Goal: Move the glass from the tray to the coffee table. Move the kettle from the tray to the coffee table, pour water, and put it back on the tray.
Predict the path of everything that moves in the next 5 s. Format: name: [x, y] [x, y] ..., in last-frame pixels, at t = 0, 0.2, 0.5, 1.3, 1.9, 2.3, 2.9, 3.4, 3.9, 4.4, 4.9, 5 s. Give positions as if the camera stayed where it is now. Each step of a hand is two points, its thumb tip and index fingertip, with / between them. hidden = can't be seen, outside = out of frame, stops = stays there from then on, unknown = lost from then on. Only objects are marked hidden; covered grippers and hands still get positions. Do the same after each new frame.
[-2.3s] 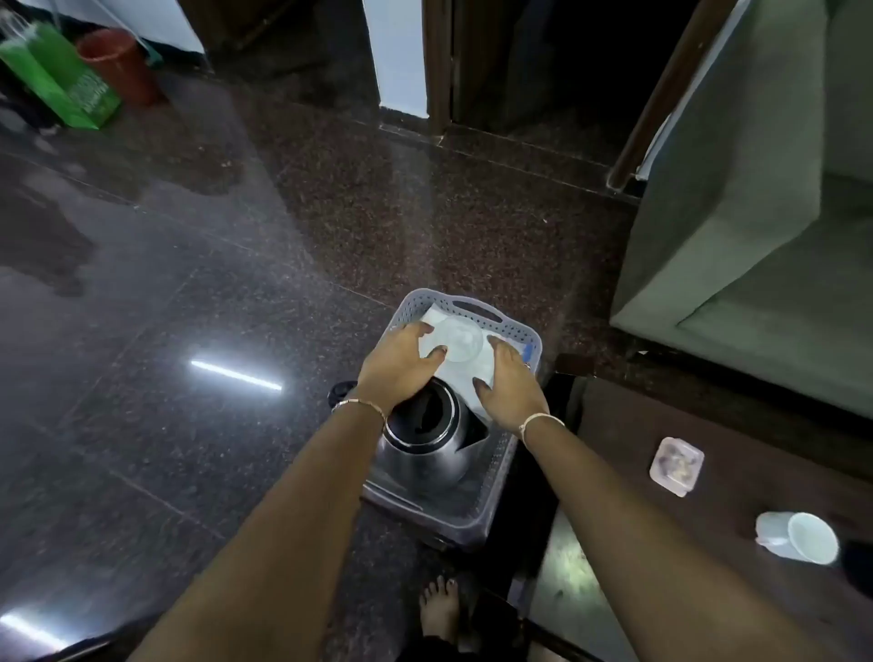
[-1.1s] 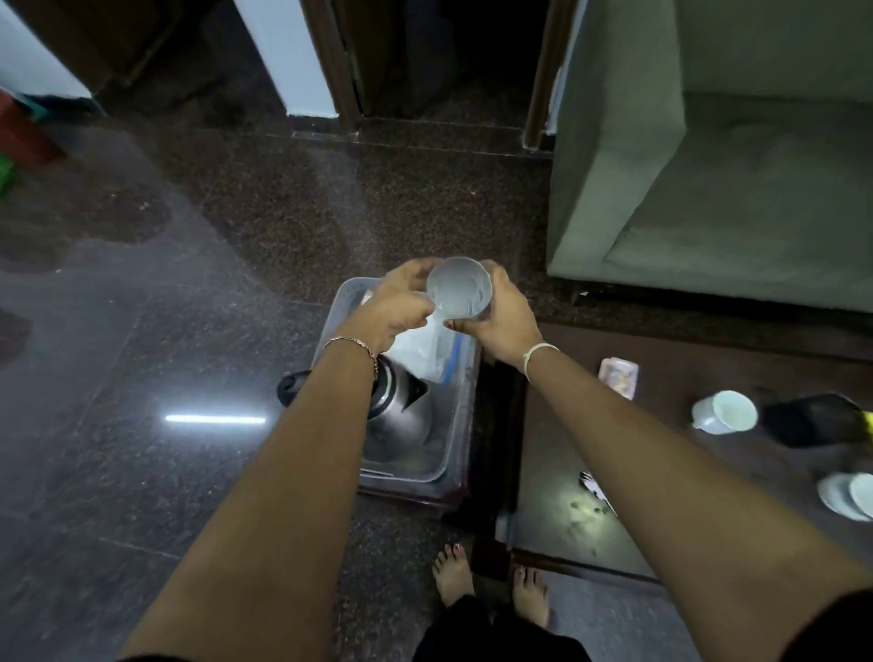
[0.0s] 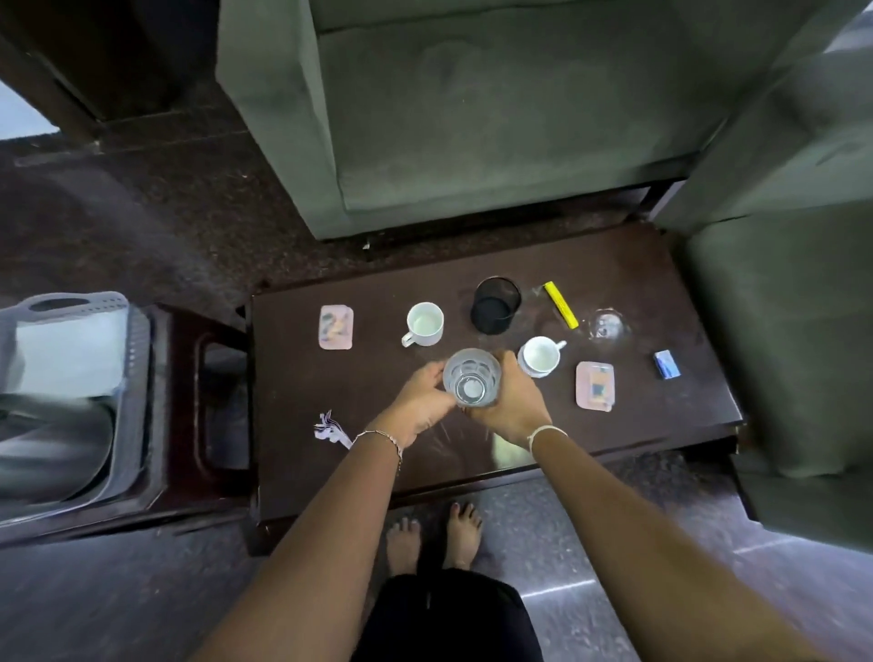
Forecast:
steel kettle with black lid: [49, 445] [49, 445] [49, 445] [49, 445] [49, 445] [49, 445] [24, 438] [34, 443] [19, 441] outside [164, 454] [208, 459]
left hand: [465, 404]/[459, 365] [476, 405]/[463, 372] [470, 404]/[464, 368] [428, 382]/[426, 354] [77, 437]/[78, 402] outside outside outside outside outside outside [29, 448]/[70, 494]
right hand: [457, 408]/[486, 369] [467, 411]/[492, 379] [466, 406]/[489, 377] [442, 405]/[461, 343] [133, 437]/[126, 367] outside outside outside outside outside [14, 535]/[54, 424] [90, 531]/[131, 429]

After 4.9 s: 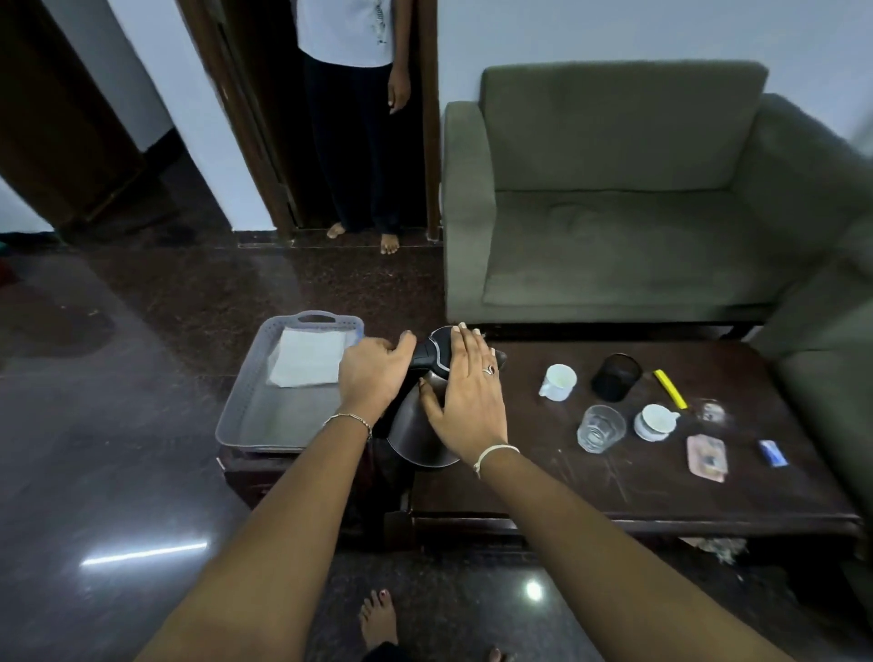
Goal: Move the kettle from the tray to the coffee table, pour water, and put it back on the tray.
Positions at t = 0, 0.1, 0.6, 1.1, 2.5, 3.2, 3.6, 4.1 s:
steel kettle with black lid: [424, 399] [447, 410] [517, 425] [538, 425] stops
left hand: [407, 330]/[397, 372] [438, 340]/[425, 381] [538, 355]/[514, 389] [574, 362]/[547, 387] [588, 372]/[561, 391] stops
right hand: [425, 380]/[458, 329] [454, 391]/[488, 341] [549, 395]/[577, 361] [586, 398]/[607, 373] [595, 407]/[611, 385] stops

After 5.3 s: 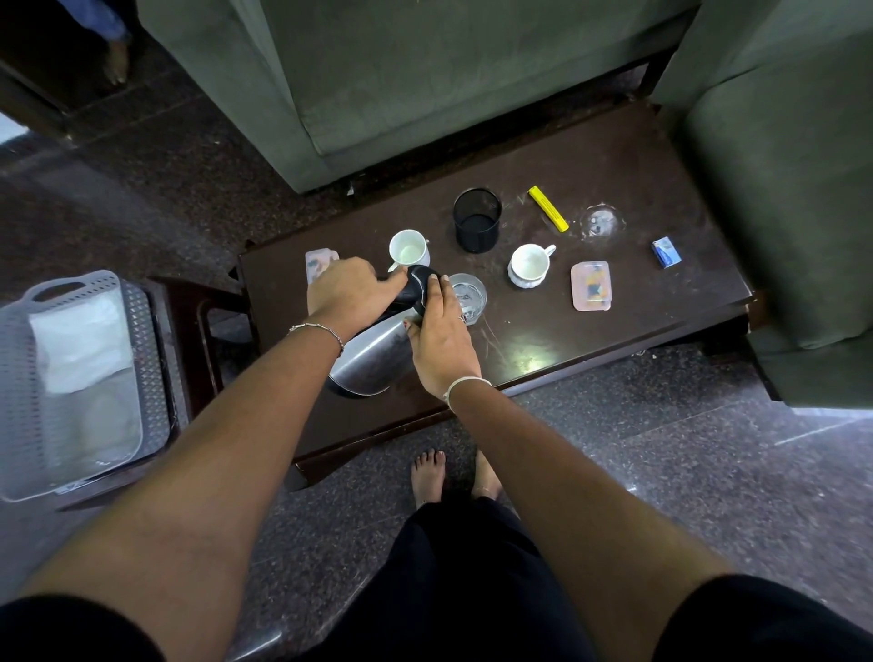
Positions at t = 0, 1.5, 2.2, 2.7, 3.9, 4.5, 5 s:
steel kettle with black lid: [381, 337] [342, 365] [82, 426] outside [0, 425] stops
left hand: [402, 265]/[375, 298] [312, 289]/[296, 347] outside/[32, 414] outside outside outside outside
right hand: [415, 320]/[437, 276] [363, 346]/[373, 282] [102, 364]/[119, 310] [21, 355]/[26, 349] [39, 367]/[50, 367] [44, 376]/[49, 377] [13, 372]/[21, 371]

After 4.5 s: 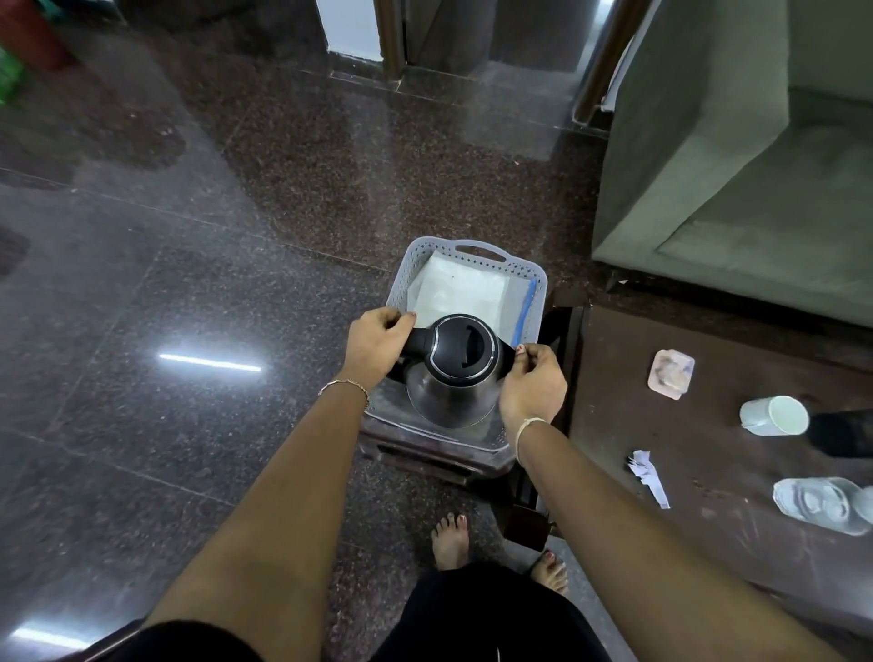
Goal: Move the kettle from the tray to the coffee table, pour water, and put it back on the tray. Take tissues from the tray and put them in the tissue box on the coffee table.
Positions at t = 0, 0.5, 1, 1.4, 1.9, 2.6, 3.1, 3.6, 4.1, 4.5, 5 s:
stack of white tissues: [464, 292] [464, 292] [464, 292] [464, 292] [464, 292] [464, 292] [464, 292] [470, 287] [531, 275] [573, 285] [584, 263]
clear plastic zip bag: [475, 295] [475, 295] [475, 295] [475, 295] [475, 295] [475, 295] [475, 295] [482, 287] [537, 271] [581, 283] [595, 264]
left hand: [408, 315]/[404, 337] [447, 294]/[445, 311] [546, 284]/[549, 292] [535, 305]/[519, 300] [524, 313]/[519, 313] [507, 321]/[501, 322] [507, 324]/[498, 322] [505, 308]/[492, 296] [517, 259]/[507, 261] [558, 266]/[571, 266] [617, 259]/[639, 261]
right hand: [528, 353]/[521, 352] [533, 343]/[527, 342] [580, 319]/[573, 317] [566, 313]/[563, 305] [544, 323]/[542, 313] [537, 323]/[535, 319] [541, 321]/[538, 318] [552, 306]/[551, 302] [566, 280]/[557, 273] [612, 280]/[614, 249] [624, 280]/[642, 276]

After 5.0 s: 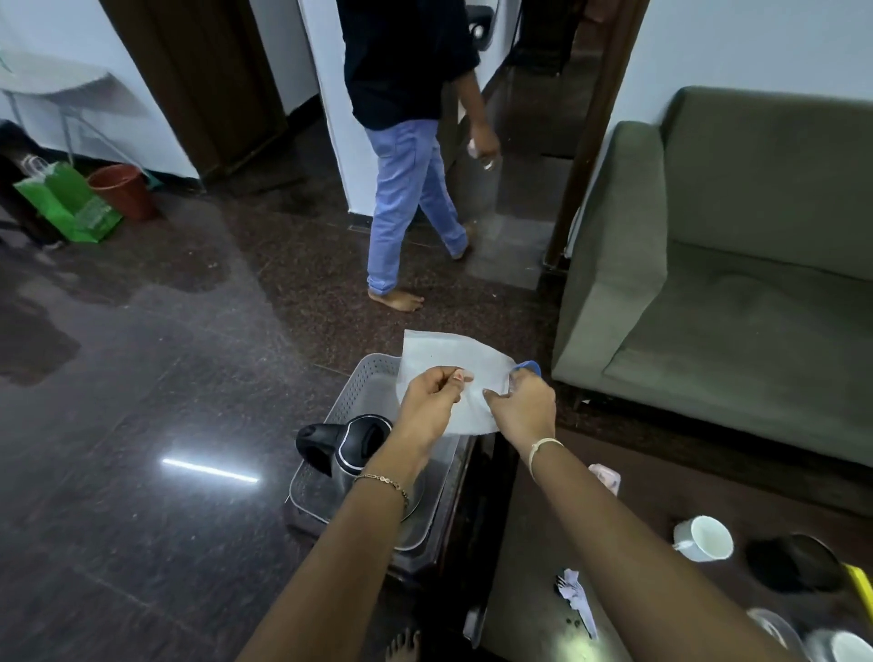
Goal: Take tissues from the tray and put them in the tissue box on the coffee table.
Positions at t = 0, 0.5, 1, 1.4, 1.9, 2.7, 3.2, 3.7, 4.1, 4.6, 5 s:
stack of white tissues: [457, 375] [438, 359] [445, 323] [448, 306] [442, 313] [471, 346] [501, 356] [541, 345] [529, 330] [475, 351] [469, 369]
clear plastic zip bag: [462, 377] [446, 361] [452, 325] [455, 305] [450, 313] [483, 347] [477, 353] [423, 366] [410, 366] [412, 392] [406, 403]
left hand: [461, 372]/[473, 374] [469, 369]/[482, 373] [471, 341]/[476, 334] [413, 286]/[381, 267] [403, 292]/[423, 296] [417, 310]/[445, 318] [410, 319]/[430, 329] [370, 353]/[378, 353] [360, 357]/[366, 354] [374, 375]/[378, 371] [367, 383]/[379, 374]
right hand: [487, 390]/[503, 388] [475, 377]/[496, 381] [463, 321]/[499, 341] [469, 297]/[496, 310] [464, 313]/[476, 308] [492, 354]/[502, 321] [529, 355]/[528, 343] [559, 349]/[564, 337] [536, 342]/[542, 332] [478, 361]/[484, 354] [471, 380]/[479, 371]

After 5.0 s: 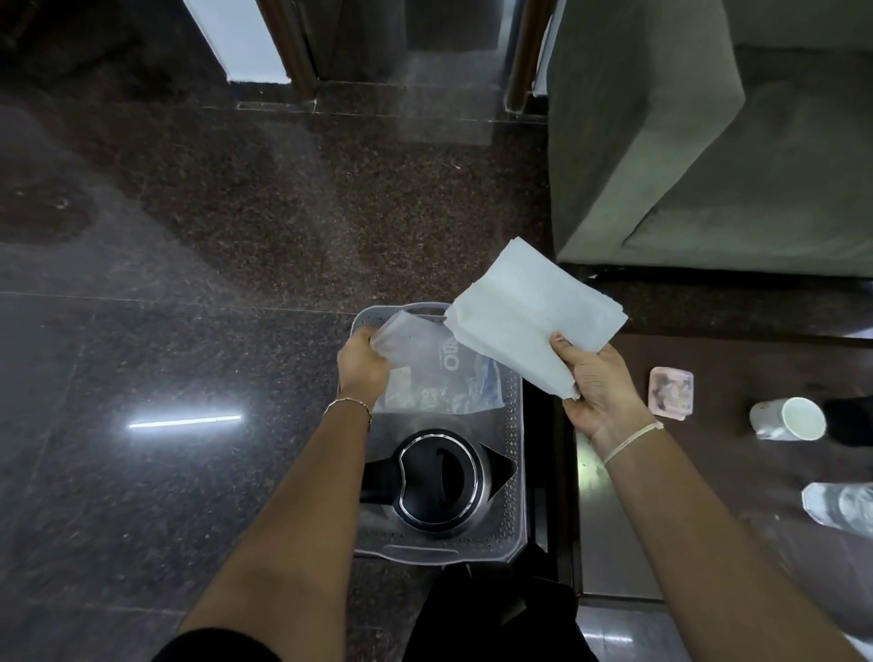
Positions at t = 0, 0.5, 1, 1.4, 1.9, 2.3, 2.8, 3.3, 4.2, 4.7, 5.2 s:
stack of white tissues: [533, 315] [529, 315] [524, 320] [526, 316] [633, 350] outside outside outside outside outside outside
clear plastic zip bag: [435, 367] [443, 374] [438, 365] [453, 377] stops
left hand: [375, 355]/[385, 338] [422, 341]/[412, 342] [458, 379]/[455, 386] [448, 343]/[462, 356] [610, 296]/[596, 318] outside outside outside outside outside outside
right hand: [547, 334]/[554, 318] [542, 333]/[548, 316] [535, 339]/[541, 323] [539, 335]/[545, 319] [674, 357]/[662, 335] outside outside outside outside outside outside

